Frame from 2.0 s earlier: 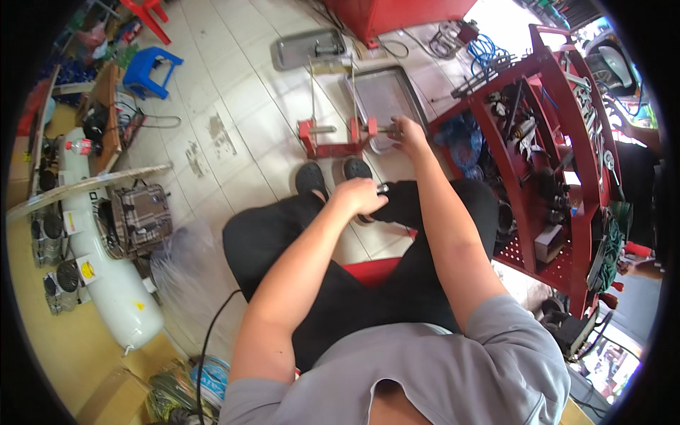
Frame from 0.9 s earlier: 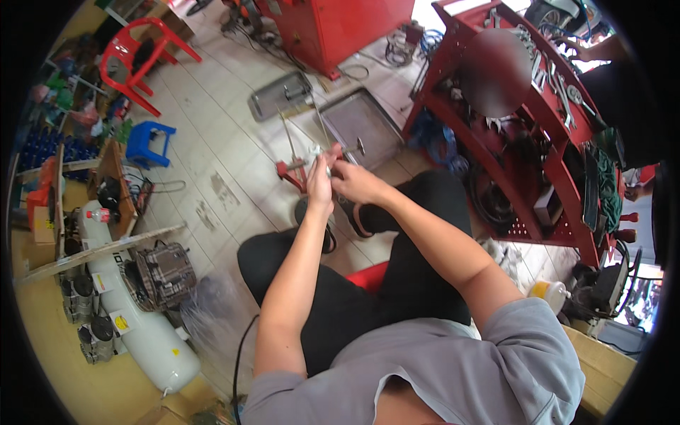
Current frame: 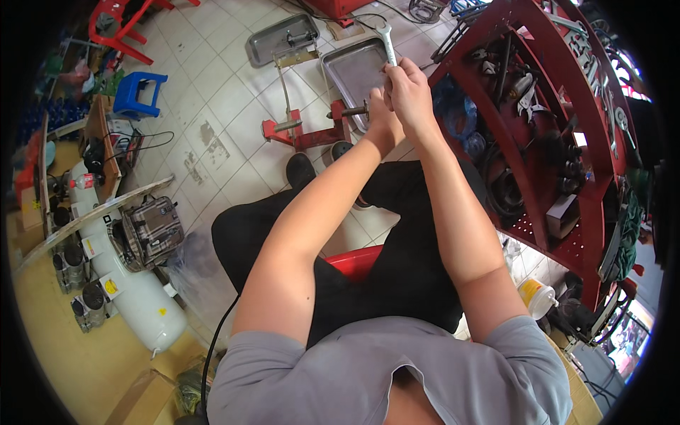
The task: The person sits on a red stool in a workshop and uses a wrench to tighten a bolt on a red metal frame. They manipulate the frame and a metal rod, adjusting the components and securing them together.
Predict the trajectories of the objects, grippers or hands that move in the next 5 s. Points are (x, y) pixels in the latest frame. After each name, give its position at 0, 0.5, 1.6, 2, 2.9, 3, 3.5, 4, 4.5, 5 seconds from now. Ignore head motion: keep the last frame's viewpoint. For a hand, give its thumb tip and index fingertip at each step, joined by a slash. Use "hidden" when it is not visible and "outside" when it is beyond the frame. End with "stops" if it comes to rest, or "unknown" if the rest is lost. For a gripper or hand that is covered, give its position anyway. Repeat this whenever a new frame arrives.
silver combination wrench: (390, 53) (400, 50) (401, 50) (325, 103) (248, 99) (251, 98) (249, 96) (251, 93) stops
left hand: (405, 109)/(398, 101) (409, 112)/(401, 97) (381, 124)/(373, 101) (328, 124)/(350, 125) (251, 95)/(268, 91) (254, 94)/(272, 90) (254, 93)/(270, 90) (256, 92)/(273, 89) stops
right hand: (390, 65)/(383, 72) (397, 60)/(391, 67) (399, 62)/(391, 67) (340, 116)/(345, 103) (381, 97)/(378, 106) (377, 102)/(376, 110) (380, 91)/(376, 99) (380, 105)/(377, 113) (382, 94)/(376, 101) (386, 92)/(377, 100)

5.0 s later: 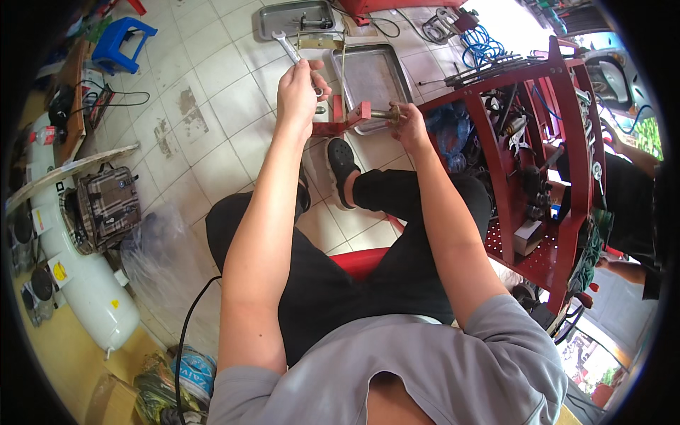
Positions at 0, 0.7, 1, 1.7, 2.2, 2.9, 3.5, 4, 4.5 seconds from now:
silver combination wrench: (296, 61) (317, 63) (315, 71) (252, 169) (273, 152) (278, 152) (272, 155) (281, 152) (279, 152)
threaded metal rod with knob: (382, 114) (383, 118) (375, 108) (355, 105) (365, 106) (367, 105) (362, 106) (369, 105) (369, 107)
left hand: (304, 60)/(322, 65) (325, 70)/(341, 80) (322, 78)/(336, 89) (258, 176)/(275, 183) (280, 163)/(295, 173) (285, 164)/(299, 175) (278, 167)/(293, 177) (286, 164)/(300, 176) (284, 167)/(299, 177)
right hand: (405, 100)/(391, 105) (398, 102)/(387, 113) (393, 94)/(388, 95) (371, 94)/(368, 97) (383, 99)/(381, 102) (384, 89)/(375, 102) (379, 100)/(373, 108) (385, 96)/(377, 105) (387, 94)/(381, 103)

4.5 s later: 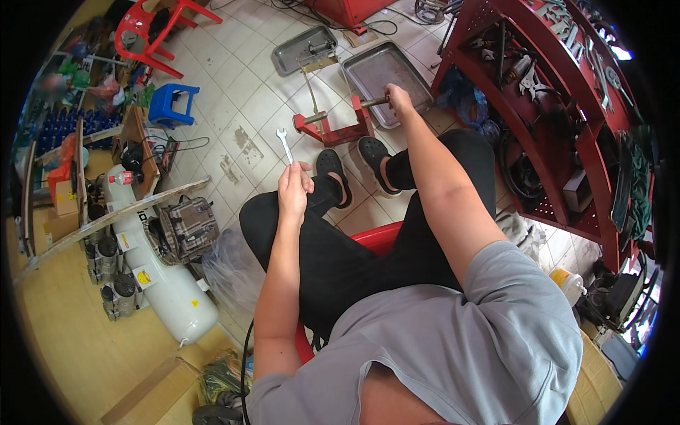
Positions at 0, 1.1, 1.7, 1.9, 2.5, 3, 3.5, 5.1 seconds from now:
right hand: (385, 86)/(385, 95) (388, 84)/(387, 92) (389, 87)/(389, 97) (392, 91)/(392, 98) (392, 77)/(389, 84) (393, 86)/(386, 91) (393, 74)/(398, 85) (391, 87)/(390, 96)

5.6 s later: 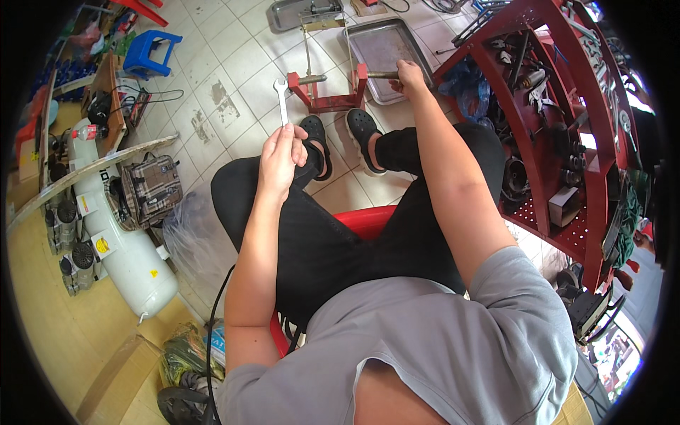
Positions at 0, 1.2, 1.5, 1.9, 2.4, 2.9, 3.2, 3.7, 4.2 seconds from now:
silver combination wrench: hidden (283, 113) (282, 115) (289, 84) (289, 45) (298, 45) (288, 40) (329, 57) (357, 58)
threaded metal rod with knob: (386, 75) (384, 79) (386, 80) (402, 91) (397, 104) (384, 91) stops
right hand: (396, 60)/(394, 63) (393, 66)/(392, 71) (398, 69)/(396, 69) (407, 85)/(407, 91) (396, 98)/(405, 104) (384, 104)/(392, 100) (392, 86)/(398, 84) (359, 70)/(360, 77) (368, 79)/(371, 90)

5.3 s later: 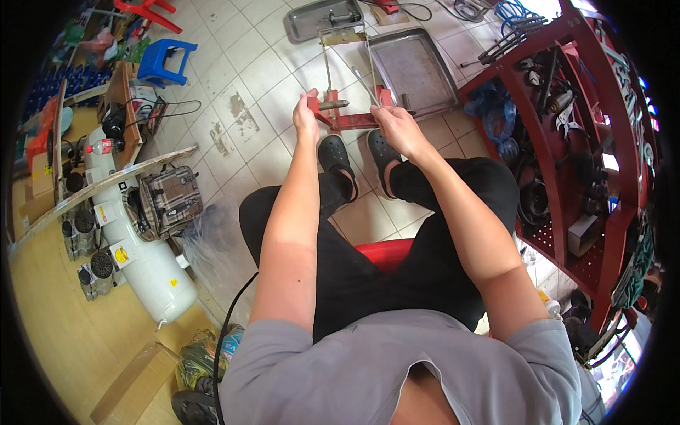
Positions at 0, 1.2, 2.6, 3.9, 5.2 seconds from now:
left hand: (302, 94)/(315, 92) (291, 84)/(297, 115) (292, 75)/(299, 90) (288, 77)/(299, 96) (285, 79)/(294, 97)

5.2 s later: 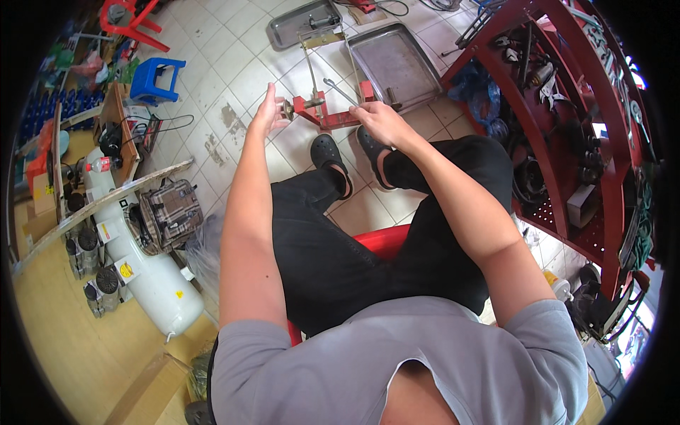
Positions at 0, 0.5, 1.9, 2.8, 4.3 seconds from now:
threaded metal rod with knob: (305, 104) (305, 106) (298, 105) (296, 106) (292, 109)
left hand: (269, 85)/(281, 102) (274, 88)/(292, 119) (261, 85)/(261, 103) (259, 86)/(263, 104) (274, 86)/(277, 103)

